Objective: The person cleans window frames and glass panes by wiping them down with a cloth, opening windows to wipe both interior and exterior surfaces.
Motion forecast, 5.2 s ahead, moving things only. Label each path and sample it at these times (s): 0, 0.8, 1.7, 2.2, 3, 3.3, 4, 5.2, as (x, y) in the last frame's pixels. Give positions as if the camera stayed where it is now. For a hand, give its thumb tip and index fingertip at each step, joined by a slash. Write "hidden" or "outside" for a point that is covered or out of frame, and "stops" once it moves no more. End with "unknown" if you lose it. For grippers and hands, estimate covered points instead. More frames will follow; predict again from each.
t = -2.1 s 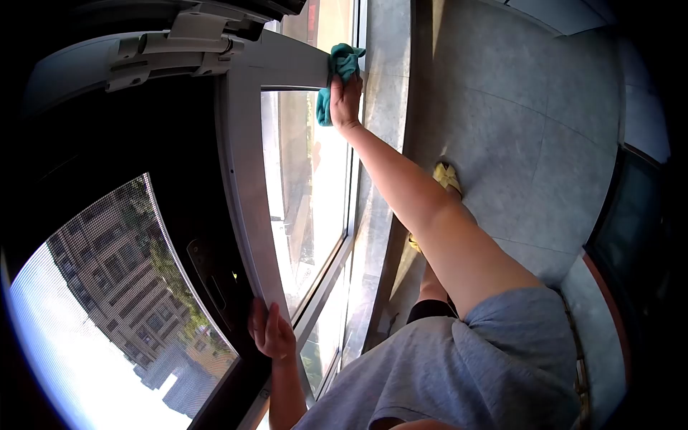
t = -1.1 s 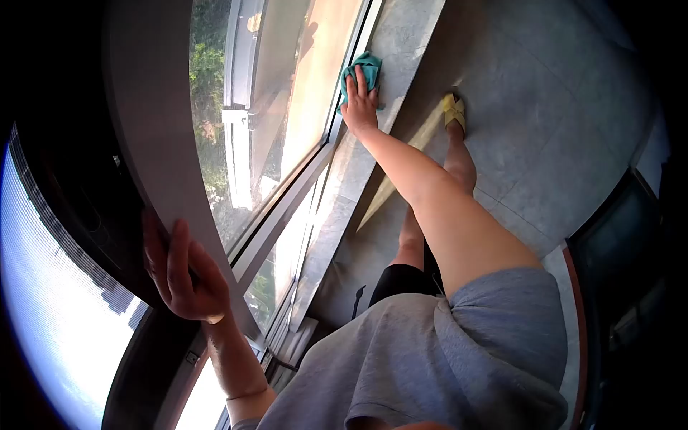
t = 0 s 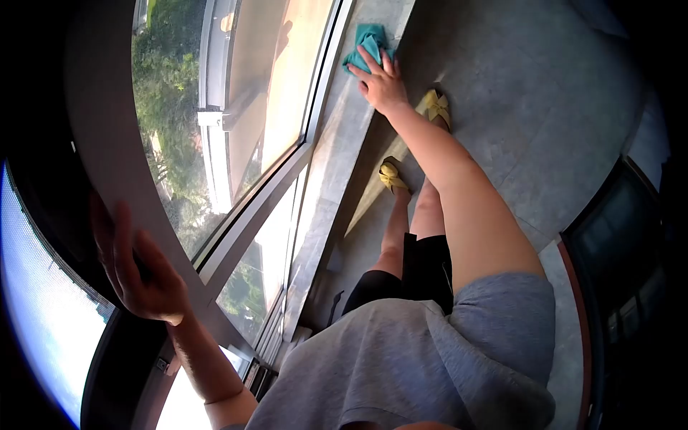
teal cleaning cloth: (369, 49) hidden (380, 204) (465, 250) (280, 395) (264, 389) (271, 419) (293, 390)
left hand: (133, 233)/(119, 199) (136, 242)/(121, 217) (136, 247)/(121, 210) (150, 234)/(118, 218) (256, 400)/(256, 393) (235, 416)/(235, 410) outside (266, 396)/(262, 388)
right hand: (362, 83)/(350, 69) outside (373, 201)/(361, 187) (533, 248)/(473, 220) (311, 415)/(259, 393) (324, 384)/(307, 364) (310, 406)/(279, 398) (300, 396)/(296, 374)

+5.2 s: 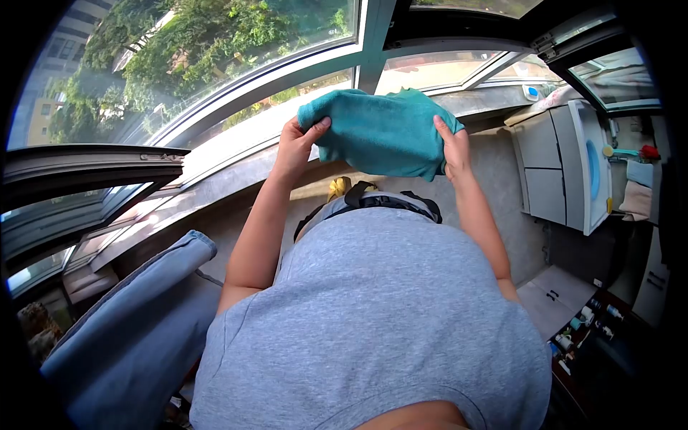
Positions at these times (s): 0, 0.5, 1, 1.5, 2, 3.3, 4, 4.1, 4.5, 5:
teal cleaning cloth: (378, 132) (373, 120) (362, 112) (314, 115) (432, 24) hidden hidden hidden hidden hidden
left hand: (327, 120)/(330, 114) (307, 118)/(306, 116) (292, 110)/(291, 103) (306, 112)/(297, 90) (369, 162)/(388, 132) (78, 81)/(64, 69) (75, 88)/(64, 74) (82, 97)/(72, 83) (83, 96)/(74, 82) (76, 116)/(69, 105)
right hand: (434, 118)/(430, 114) (455, 118)/(454, 111) (446, 95)/(441, 93) (381, 129)/(357, 112) (481, 7)/outside unknown

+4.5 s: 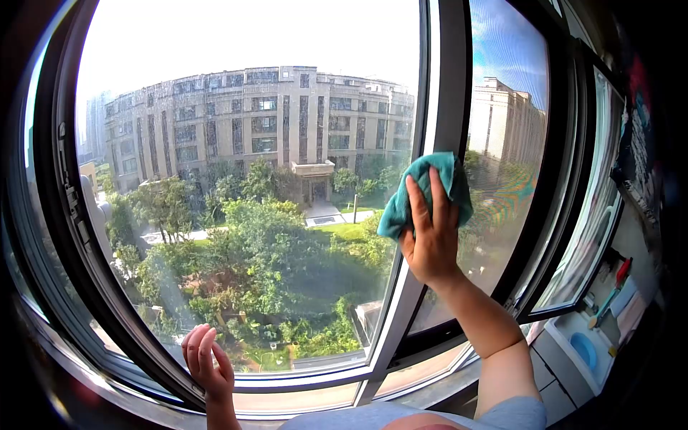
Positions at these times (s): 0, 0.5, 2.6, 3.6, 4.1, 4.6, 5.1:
teal cleaning cloth: (425, 193) (439, 41) (432, 214) (383, 350) (351, 371) (269, 386) (250, 388)
white-framed casement window sash: (59, 215) (59, 215) (59, 215) (59, 215) (59, 215) (59, 215) (52, 246)
left hand: (212, 344)/(212, 332) (196, 346)/(197, 336) (230, 316)/(207, 292) (235, 320)/(208, 294) (226, 315)/(202, 292) (176, 357)/(130, 361) (162, 347)/(110, 347)
right hand: (412, 225)/(410, 178) (431, 54)/(416, 9) (426, 144)/(433, 102) (370, 356)/(382, 345) (349, 383)/(344, 369) (269, 395)/(254, 387) (250, 399)/(236, 389)

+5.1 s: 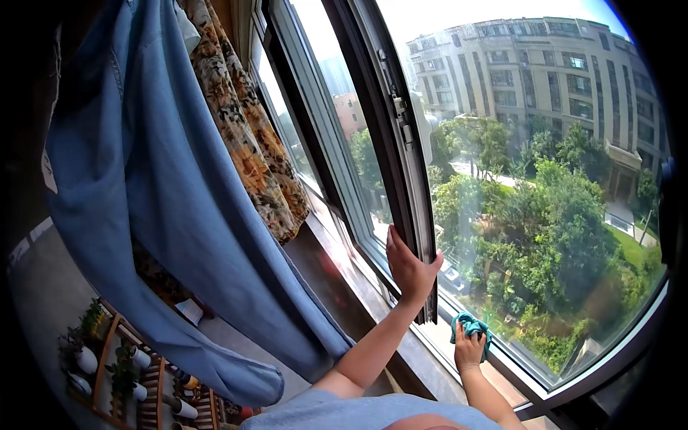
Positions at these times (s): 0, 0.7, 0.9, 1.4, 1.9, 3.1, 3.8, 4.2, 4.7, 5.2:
teal cleaning cloth: (470, 330) (471, 329) (470, 330) (450, 302) (422, 275) (510, 353) (420, 273) (386, 246) (386, 245) (430, 282)
white-framed casement window sash: (376, 134) (324, 167) (304, 153) (319, 213) (315, 222) (332, 258) (305, 241) (304, 238) (303, 235) (326, 244)
left hand: (439, 251)/(392, 227) (372, 280)/(328, 253) (354, 286)/(313, 257) (343, 288)/(302, 258) (340, 291)/(298, 263) (340, 285)/(304, 269) (333, 297)/(299, 284) (322, 301)/(306, 279) (319, 304)/(299, 283) (331, 291)/(295, 280)
right hand: (460, 338)/(460, 322) (460, 337)/(459, 322) (460, 337)/(460, 322) (439, 310)/(437, 296) (410, 282)/(408, 271) (501, 367)/(498, 348) (412, 283)/(408, 269) (378, 255)/(378, 247) (378, 254)/(378, 248) (422, 292)/(419, 282)

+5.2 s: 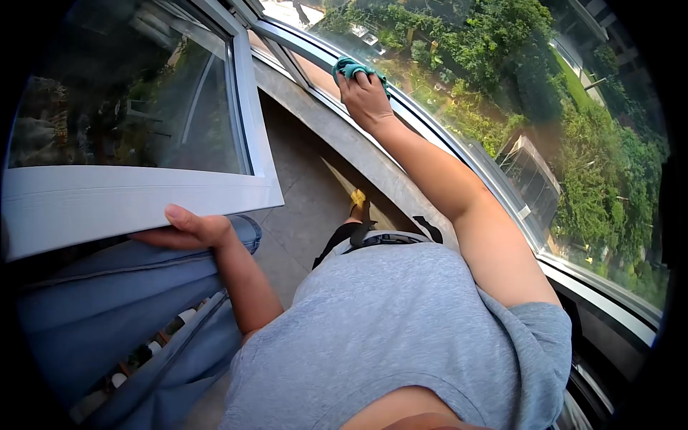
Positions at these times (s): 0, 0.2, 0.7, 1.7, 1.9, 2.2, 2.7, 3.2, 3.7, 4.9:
teal cleaning cloth: (359, 73) (405, 111) (519, 244) (287, 30) (265, 20) (279, 25) (379, 93) (492, 209) (436, 146) (393, 105)
white-framed casement window sash: (140, 97) (149, 95) (172, 99) (132, 106) (126, 101) (125, 105) (125, 133) (125, 133) (102, 131) (132, 208)
left hand: (169, 209)/(118, 215) (165, 205)/(114, 216) (165, 202)/(115, 216) (165, 220)/(136, 186) (163, 230)/(136, 191) (154, 219)/(123, 202) (223, 197)/(193, 203) (320, 94)/(284, 70) (273, 133)/(242, 113) (304, 187)/(294, 155)
right hand: (349, 90)/(341, 74) (396, 126)/(389, 107) (508, 259)/(509, 238) (282, 49)/(275, 35) (260, 37)/(256, 28) (270, 42)/(269, 34) (382, 119)/(367, 90) (489, 229)/(486, 205) (436, 169)/(426, 137) (391, 125)/(384, 105)

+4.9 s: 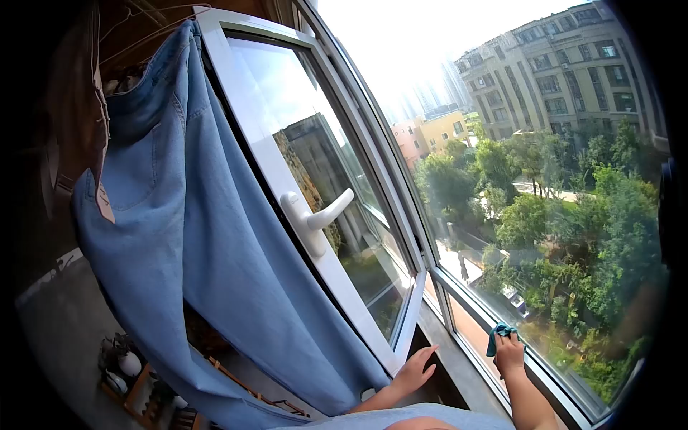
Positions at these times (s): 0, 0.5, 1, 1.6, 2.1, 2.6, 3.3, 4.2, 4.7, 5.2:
teal cleaning cloth: (502, 335) (549, 390) (560, 410) (538, 384) (553, 404) (552, 407) (534, 378) (465, 299) (538, 382) hidden
blue jeans: (199, 247) (199, 247) (199, 247) (199, 247) (199, 247) (260, 327) (270, 351) (297, 355) stops
left hand: (434, 365)/(437, 345) (433, 392)/(440, 373) (423, 386)/(428, 369) (411, 387)/(419, 376) (352, 376)/(300, 381) (302, 350)/(305, 349) (290, 365)/(263, 362) (398, 380)/(405, 372) (430, 411)/(441, 407) outside
right hand: (498, 350)/(497, 335) (544, 408)/(547, 387) (561, 421)/(563, 401) (533, 392)/(535, 373) (554, 414)/(553, 394) (555, 414)/(555, 394) (535, 393)/(531, 369) (463, 309)/(459, 295) (538, 397)/(535, 375) unknown

